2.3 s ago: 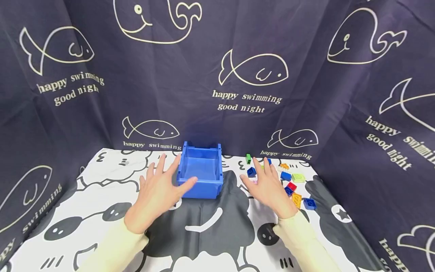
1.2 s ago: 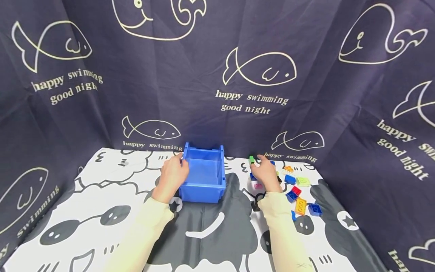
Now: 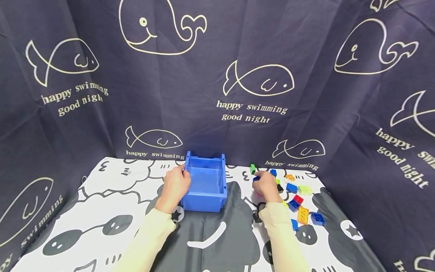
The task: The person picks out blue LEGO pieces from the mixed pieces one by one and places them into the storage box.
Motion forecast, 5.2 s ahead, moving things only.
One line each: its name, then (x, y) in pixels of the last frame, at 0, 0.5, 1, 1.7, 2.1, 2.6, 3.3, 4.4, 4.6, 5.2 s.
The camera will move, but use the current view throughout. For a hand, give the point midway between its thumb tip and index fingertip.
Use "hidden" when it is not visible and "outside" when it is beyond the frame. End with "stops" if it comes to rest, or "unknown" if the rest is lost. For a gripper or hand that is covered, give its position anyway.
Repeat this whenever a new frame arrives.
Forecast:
dark blue square LEGO brick: (256, 179) (254, 165) (236, 163) (216, 171) (210, 177) (207, 180) (192, 187) stops
right hand: (261, 180) (258, 164) (240, 161) (219, 170) (212, 175) (208, 178) (209, 178) (239, 172) (251, 177) (271, 196)

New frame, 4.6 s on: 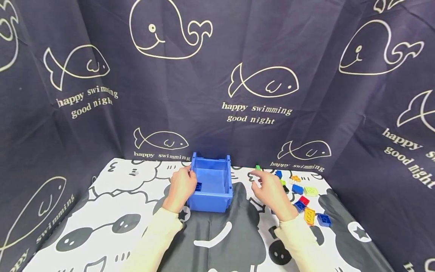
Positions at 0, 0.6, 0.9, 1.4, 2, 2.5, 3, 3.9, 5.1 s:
blue LEGO brick: (276, 209) (276, 209) (276, 209) (273, 206) (273, 206) (272, 207) (272, 207) (271, 198) (245, 170)
right hand: (256, 178) (277, 196) (277, 204) (277, 210) (277, 211) (277, 211) (277, 210) (273, 201) (246, 169)

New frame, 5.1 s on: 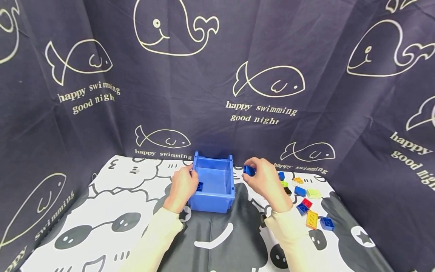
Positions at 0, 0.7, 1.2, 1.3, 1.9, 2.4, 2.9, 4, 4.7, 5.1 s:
blue LEGO brick: (249, 171) (226, 169) (219, 172) (218, 172) (209, 189) stops
right hand: (249, 170) (225, 169) (218, 171) (217, 171) (217, 173) (219, 172) (230, 166) (268, 160) (277, 169) (279, 176)

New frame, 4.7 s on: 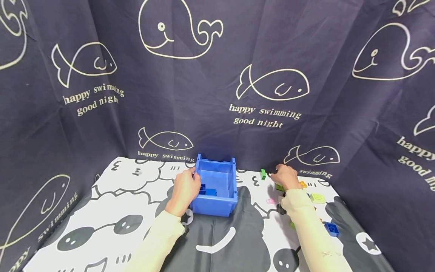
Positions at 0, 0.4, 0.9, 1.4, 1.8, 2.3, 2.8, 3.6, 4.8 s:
small dark blue LEGO brick: hidden hidden hidden hidden hidden hidden (279, 168) (264, 159) (221, 176)
right hand: (280, 173) (282, 179) (284, 181) (285, 180) (285, 180) (284, 177) (281, 170) (265, 158) (221, 176)

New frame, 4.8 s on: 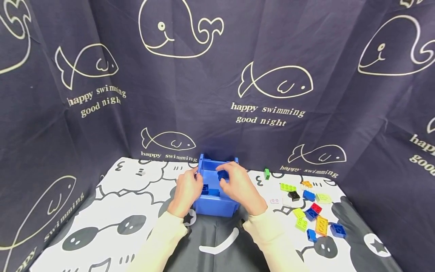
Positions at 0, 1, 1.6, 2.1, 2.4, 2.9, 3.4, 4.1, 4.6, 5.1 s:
small dark blue LEGO brick: (223, 175) (218, 185) hidden hidden hidden hidden hidden hidden hidden hidden
right hand: (223, 176) (220, 182) (220, 182) (234, 167) (252, 159) (284, 159) (310, 162) (318, 170) (316, 181) (311, 189)

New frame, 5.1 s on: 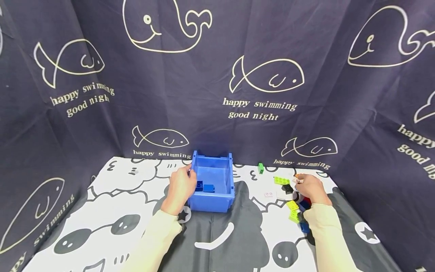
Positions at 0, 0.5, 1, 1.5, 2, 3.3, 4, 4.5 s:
blue LEGO brick: hidden hidden hidden (298, 188) (300, 184) (303, 164) (271, 154) (239, 157)
right hand: (304, 182) (303, 186) (304, 190) (303, 191) (305, 186) (304, 164) (273, 153) (240, 157)

